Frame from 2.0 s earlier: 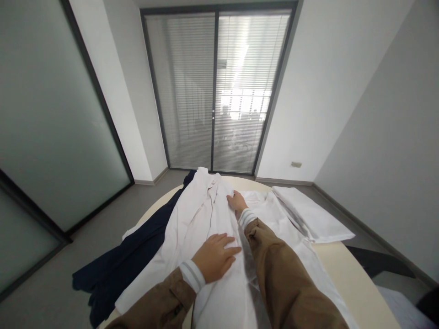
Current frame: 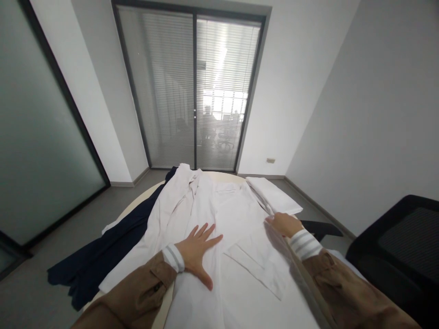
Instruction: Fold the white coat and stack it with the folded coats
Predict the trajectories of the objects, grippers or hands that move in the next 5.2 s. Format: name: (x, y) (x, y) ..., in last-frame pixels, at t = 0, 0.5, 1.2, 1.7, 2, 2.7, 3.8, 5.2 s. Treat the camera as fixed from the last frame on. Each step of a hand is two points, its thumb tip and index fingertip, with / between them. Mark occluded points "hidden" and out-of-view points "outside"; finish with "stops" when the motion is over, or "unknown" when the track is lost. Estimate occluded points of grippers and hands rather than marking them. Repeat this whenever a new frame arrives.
white coat: (233, 260) (231, 259) (228, 257) (221, 258) (222, 258) (221, 260) (222, 257) (217, 237)
left hand: (209, 295)/(221, 236) (218, 265)/(222, 231) (218, 260)/(221, 232) (217, 262)/(221, 234) (215, 263)/(220, 248) (210, 262)/(212, 266) (230, 275)/(239, 260) (235, 277)/(241, 246)
right hand: (265, 218)/(272, 225) (268, 217)/(271, 221) (237, 204)/(240, 209) (222, 227)/(220, 219) (223, 228)/(223, 224) (223, 235)/(215, 227) (227, 262)/(214, 239) (221, 196)/(222, 190)

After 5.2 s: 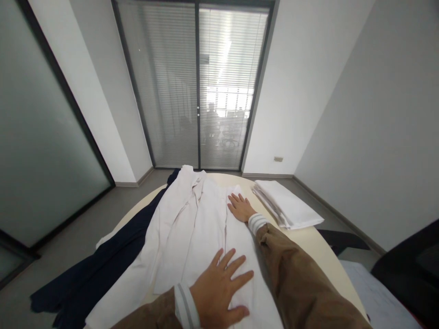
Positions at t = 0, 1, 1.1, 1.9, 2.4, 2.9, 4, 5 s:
white coat: (225, 256) (237, 281) (239, 279) (239, 276) (241, 275) (240, 273) (238, 275) (237, 268)
left hand: (250, 321)/(256, 274) (252, 279)/(249, 242) (252, 272)/(249, 237) outside outside outside/(271, 314) (229, 288)/(238, 256) (228, 238)/(227, 230)
right hand: (228, 204)/(229, 196) (243, 257)/(241, 234) (244, 250)/(244, 229) (244, 238)/(242, 222) (245, 238)/(240, 224) (249, 291)/(238, 261) (238, 254)/(233, 226) (233, 236)/(231, 217)

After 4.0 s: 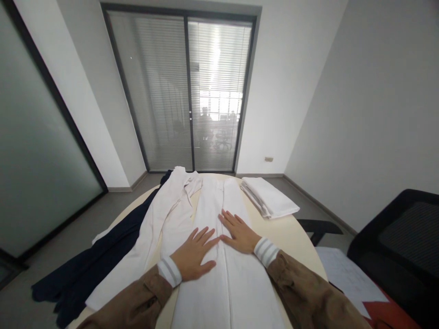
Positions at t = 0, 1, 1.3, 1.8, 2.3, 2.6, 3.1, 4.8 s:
white coat: (221, 254) (221, 250) (222, 248) (221, 244) (221, 241) (221, 236) (221, 240) (225, 254)
left hand: (213, 265)/(221, 239) (213, 225)/(213, 219) (206, 204)/(206, 197) (206, 203)/(202, 193) (203, 198)/(205, 192) (203, 192)/(205, 187) (201, 193)/(201, 190) (212, 245)/(219, 228)
right hand: (221, 237)/(218, 215) (218, 224)/(217, 208) (222, 215)/(221, 204) (236, 202)/(236, 196) (236, 196)/(234, 189) (238, 187)/(238, 185) (244, 192)/(242, 179) (241, 260)/(229, 231)

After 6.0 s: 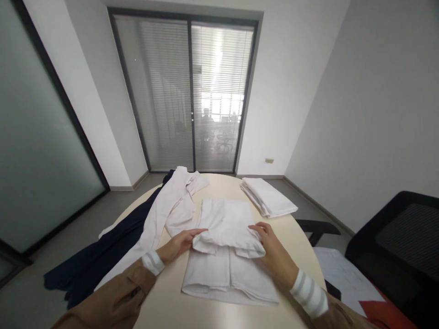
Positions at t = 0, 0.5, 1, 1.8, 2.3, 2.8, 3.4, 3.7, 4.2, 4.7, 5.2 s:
white coat: (227, 247) (228, 244) (227, 226) (228, 230) (227, 232) (228, 233) (230, 235) (229, 229) (228, 231) stops
left hand: (199, 233)/(208, 233) (207, 234)/(200, 227) (210, 225)/(201, 216) (209, 260)/(213, 239) (201, 256)/(209, 250) (195, 261)/(201, 262) (197, 263)/(213, 251) (199, 251)/(214, 241) (197, 262)/(216, 255) (216, 264)/(214, 259) (226, 264)/(237, 243)
right hand: (252, 248)/(248, 228) (254, 230)/(246, 231) (248, 218)/(250, 213) (251, 245)/(245, 237) (253, 251)/(245, 244) (254, 253)/(251, 249) (253, 247)/(250, 236) (246, 237)/(243, 230) (249, 245)/(245, 235) (240, 244)/(236, 225) (242, 253)/(235, 243)

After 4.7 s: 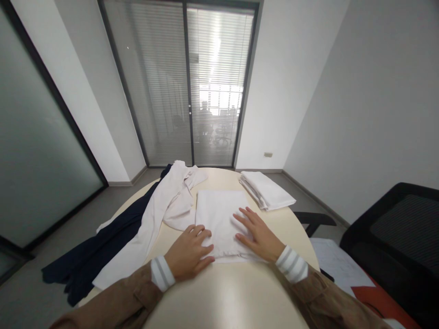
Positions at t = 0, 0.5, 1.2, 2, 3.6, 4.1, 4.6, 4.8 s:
white coat: (225, 225) (226, 227) (228, 242) (229, 243) (222, 244) (222, 244) (223, 242) (225, 240)
left hand: (214, 257)/(212, 251) (224, 256)/(235, 235) (223, 222)/(227, 214) (189, 226)/(194, 221) (200, 194)/(198, 190) (196, 198)/(198, 191) (199, 192)/(201, 191) (200, 192)/(203, 191)
right hand: (239, 237)/(235, 218) (240, 245)/(233, 236) (217, 224)/(212, 208) (229, 212)/(230, 201) (246, 199)/(242, 196) unknown

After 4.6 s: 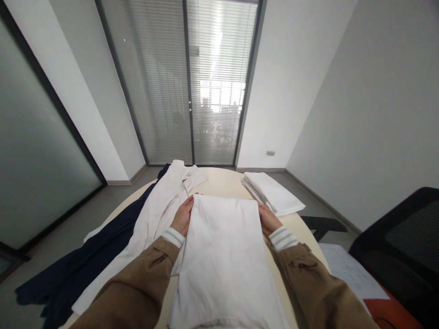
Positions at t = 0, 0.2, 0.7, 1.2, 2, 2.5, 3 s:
white coat: (225, 256) (226, 254) (228, 255) (229, 245) (225, 228) (225, 226) (224, 221)
left hand: (197, 198)/(200, 195) (198, 197)/(202, 196) (196, 197)/(200, 198) (207, 207)/(206, 202) (206, 211)/(204, 200) (201, 217)/(202, 206) (201, 207)/(202, 201)

